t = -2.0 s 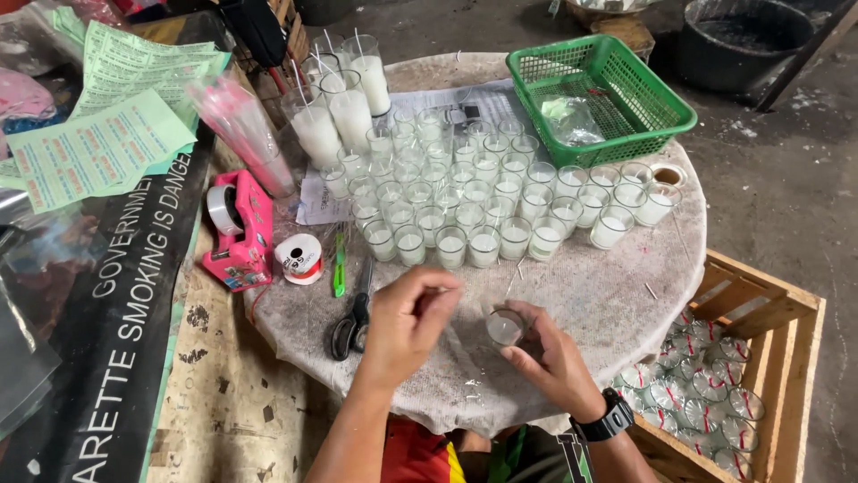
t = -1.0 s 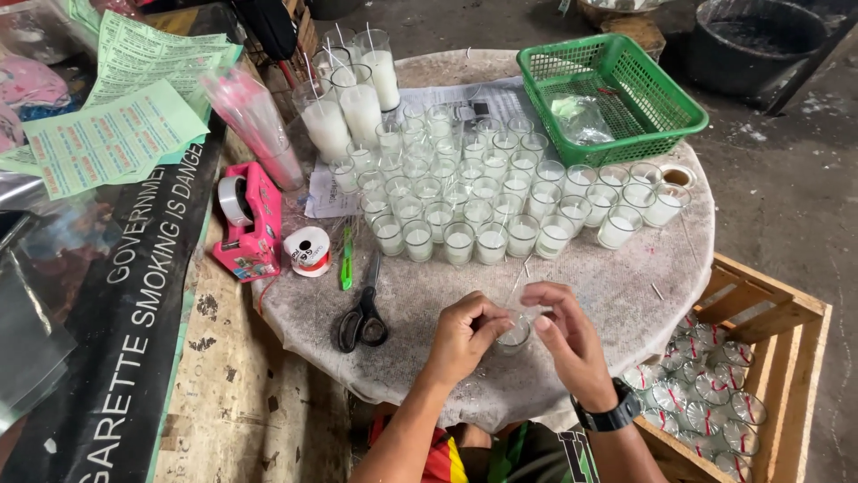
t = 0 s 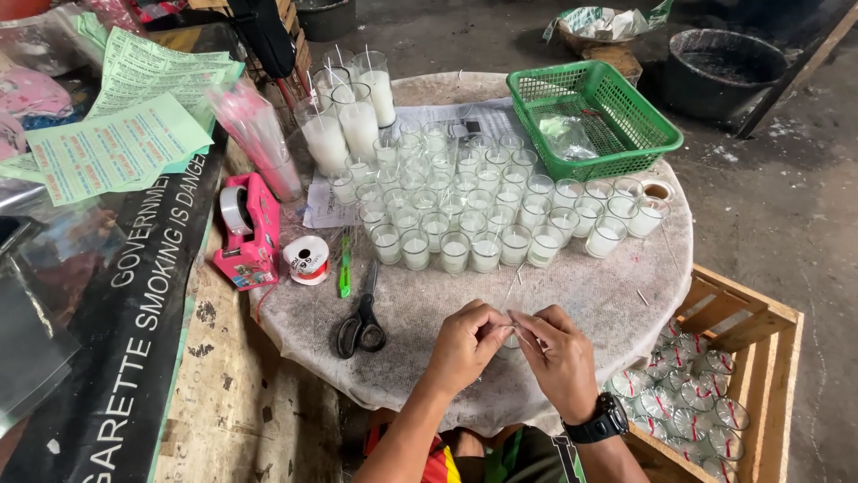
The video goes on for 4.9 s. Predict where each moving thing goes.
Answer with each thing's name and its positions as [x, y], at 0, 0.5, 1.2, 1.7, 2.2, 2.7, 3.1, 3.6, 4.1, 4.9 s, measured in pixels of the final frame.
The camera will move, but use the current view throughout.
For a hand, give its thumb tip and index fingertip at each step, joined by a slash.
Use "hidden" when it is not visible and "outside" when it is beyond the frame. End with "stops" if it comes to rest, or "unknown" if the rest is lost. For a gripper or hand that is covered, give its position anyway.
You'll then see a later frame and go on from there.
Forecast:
small glass candle in clear plastic wrap: [508, 337] [510, 337] [509, 338] [512, 338] [536, 340] [515, 375] [541, 367] [517, 403] [510, 406] [517, 354]
left hand: [510, 328]/[504, 333] [506, 327]/[502, 331] [510, 327]/[505, 328] [513, 321]/[510, 328] [458, 302]/[467, 312] [499, 331]/[489, 333] [467, 328]/[452, 340] [508, 359]/[503, 352] [515, 354]/[506, 354] [514, 398]/[507, 414]
right hand: [519, 332]/[514, 310] [517, 340]/[513, 312] [517, 334]/[516, 317] [515, 335]/[519, 314] [559, 316]/[549, 320] [513, 364]/[509, 363] [547, 353]/[536, 348] [519, 383]/[508, 375] [507, 393]/[506, 392] [560, 346]/[545, 351]

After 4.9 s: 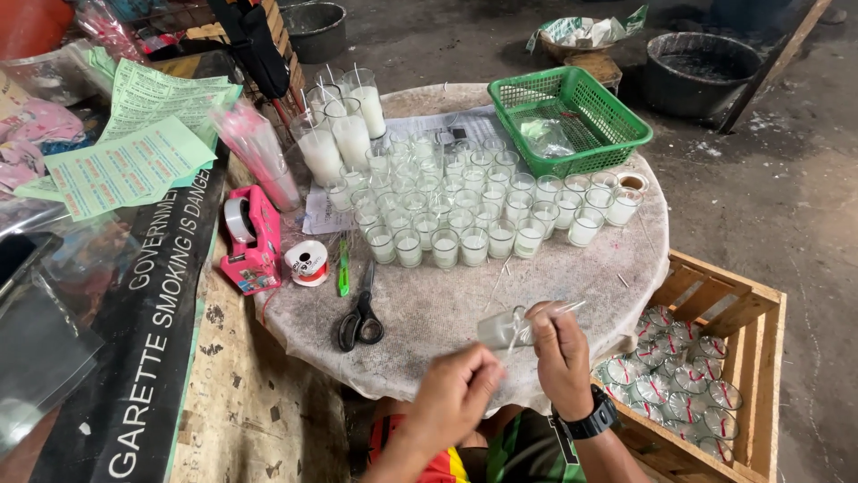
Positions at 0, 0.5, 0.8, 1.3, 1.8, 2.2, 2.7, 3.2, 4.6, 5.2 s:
small glass candle in clear plastic wrap: [503, 330] [505, 372] [513, 318] [506, 312] [507, 329] [495, 331] [495, 334] [495, 325] [499, 333] [494, 332]
left hand: [501, 368]/[495, 383] [488, 323]/[484, 332] [524, 360]/[512, 370] [529, 360]/[528, 364] [486, 338]/[498, 358] [488, 355]/[489, 377] [495, 352]/[494, 372] [458, 314]/[457, 307] [501, 318]/[496, 323] [496, 312]/[490, 323]
right hand: [540, 319]/[528, 326] [535, 350]/[523, 360] [548, 309]/[537, 317] [549, 308]/[537, 314] [516, 316]/[514, 319] [498, 306]/[499, 314] [508, 327]/[488, 323] [497, 321]/[495, 319] [509, 319]/[508, 316] [501, 328]/[502, 329]

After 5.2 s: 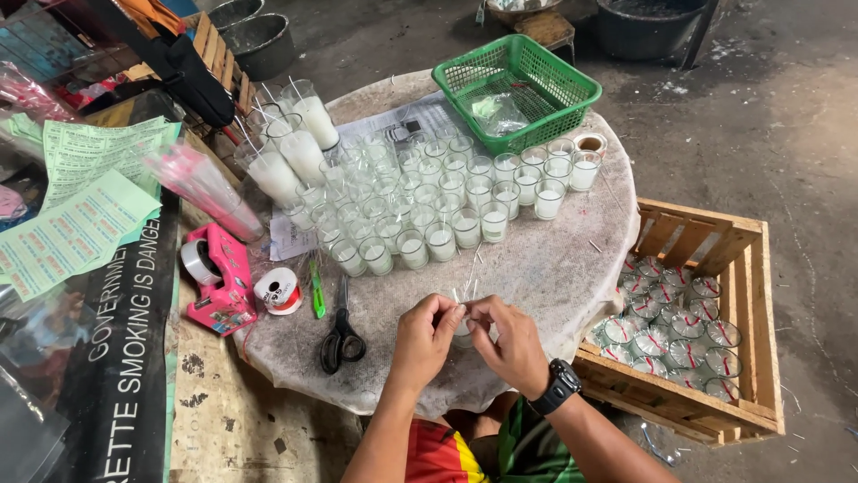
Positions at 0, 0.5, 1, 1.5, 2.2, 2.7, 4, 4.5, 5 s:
left hand: [461, 308]/[458, 319] [451, 313]/[435, 322] [453, 298]/[432, 304] [428, 306]/[407, 290] [459, 320]/[454, 310] [449, 303]/[447, 308] [451, 303]/[456, 314] [453, 306]/[452, 311] [442, 307]/[428, 315]
right hand: [471, 322]/[472, 323] [495, 324]/[495, 333] [504, 357]/[490, 361] [526, 355]/[505, 346] [475, 329]/[471, 330] [467, 322]/[462, 323] [467, 324]/[462, 318] [470, 320]/[470, 320] [494, 351]/[486, 353]

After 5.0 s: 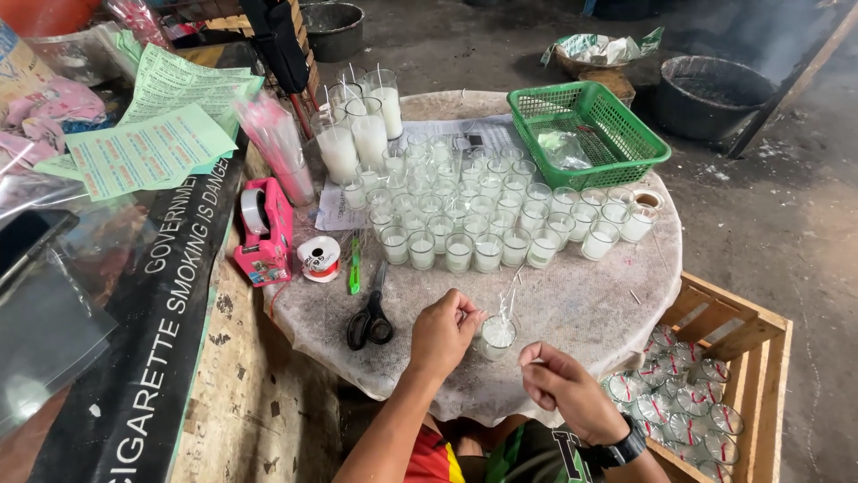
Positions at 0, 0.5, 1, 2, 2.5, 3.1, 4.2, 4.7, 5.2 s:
small glass candle in clear plastic wrap: [496, 337] [496, 337] [498, 326] [499, 330] [499, 330] [499, 330] [504, 319] stops
black-handled scissors: [373, 310] [373, 310] [377, 315] [390, 349] [454, 389] [505, 379] [394, 318] [396, 310] [396, 310]
left hand: [486, 314]/[470, 317] [479, 306]/[462, 315] [385, 318]/[365, 296] [389, 378]/[392, 348] [457, 427]/[473, 391] [511, 407]/[513, 404] [385, 345]/[384, 313] [500, 319]/[481, 282] [465, 309]/[462, 317]
right hand: [529, 368]/[522, 368] [547, 366]/[533, 367] [489, 340]/[509, 303] [493, 331]/[491, 331] [539, 325]/[532, 319] [553, 339]/[549, 329] [496, 334]/[503, 304] stops

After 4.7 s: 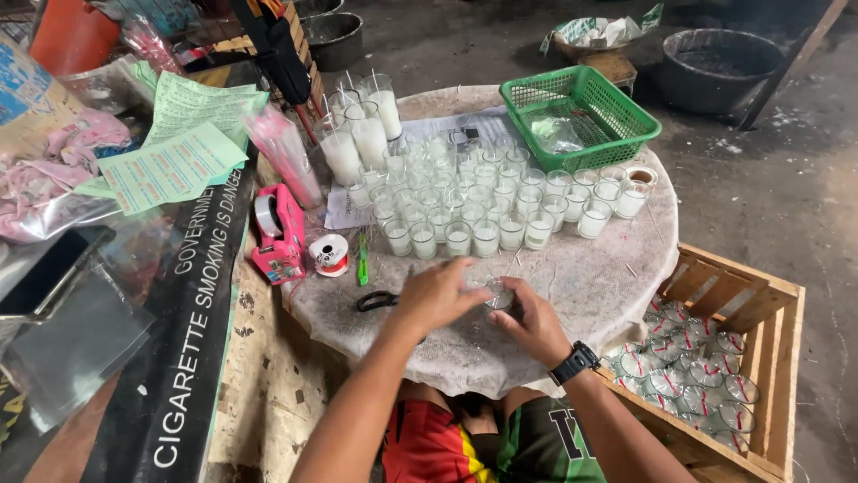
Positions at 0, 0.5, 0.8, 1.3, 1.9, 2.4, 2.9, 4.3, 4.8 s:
small glass candle in clear plastic wrap: [497, 297] [496, 295] [495, 288] [491, 283] [491, 283] [491, 283] [491, 283] [496, 272] [493, 279]
left hand: [492, 295]/[475, 264] [460, 289]/[458, 296] [309, 292]/[309, 288] [308, 312]/[313, 312] [342, 309]/[348, 312] [371, 267]/[383, 264] [462, 238]/[456, 218] [494, 288]/[491, 286] [491, 267]/[489, 269]
right hand: [495, 316]/[500, 284] [490, 313]/[495, 284] [489, 307]/[495, 268] [507, 297]/[523, 267] [345, 246]/[332, 227] [394, 285]/[388, 276] [459, 237]/[457, 240] [501, 266]/[490, 224] [500, 281]/[498, 277]

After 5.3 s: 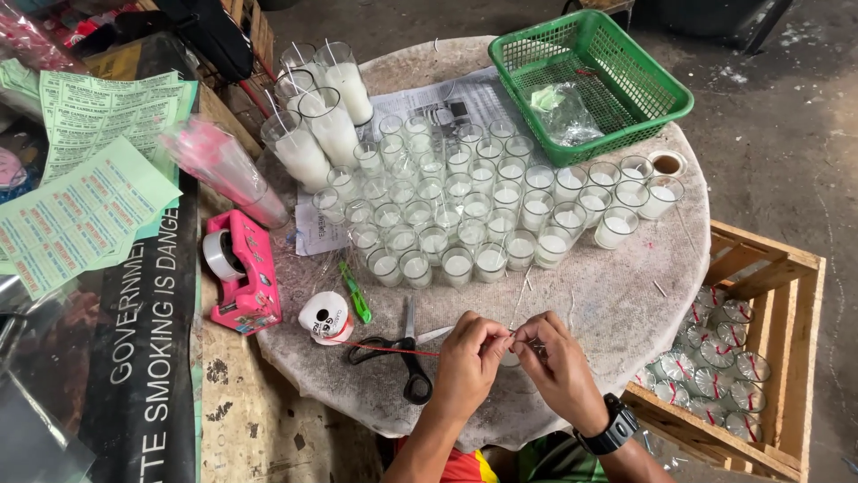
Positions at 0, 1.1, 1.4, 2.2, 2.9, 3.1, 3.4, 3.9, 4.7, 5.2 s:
small glass candle in clear plastic wrap: [509, 352] [504, 344] [503, 344] [499, 340] [503, 342] [503, 339] [504, 341] [509, 319] stops
black-handled scissors: [408, 346] [408, 346] [408, 346] [408, 346] [408, 346] [408, 346] [408, 346] [408, 346] [439, 347] [439, 348]
left hand: [509, 337]/[502, 338] [500, 337]/[495, 344] [498, 337]/[494, 343] [488, 363]/[478, 370] [507, 367]/[488, 385] [512, 373]/[498, 390] [514, 389]/[496, 393] [398, 377]/[378, 351] [434, 386]/[422, 336] [434, 380]/[429, 338]
right hand: [519, 343]/[520, 350] [524, 346]/[517, 342] [512, 344]/[513, 342] [534, 336]/[525, 306] [510, 330]/[496, 324] [507, 324]/[494, 321] [512, 335]/[498, 321] [532, 340]/[533, 290] [498, 395]/[494, 379] [462, 405]/[464, 400]

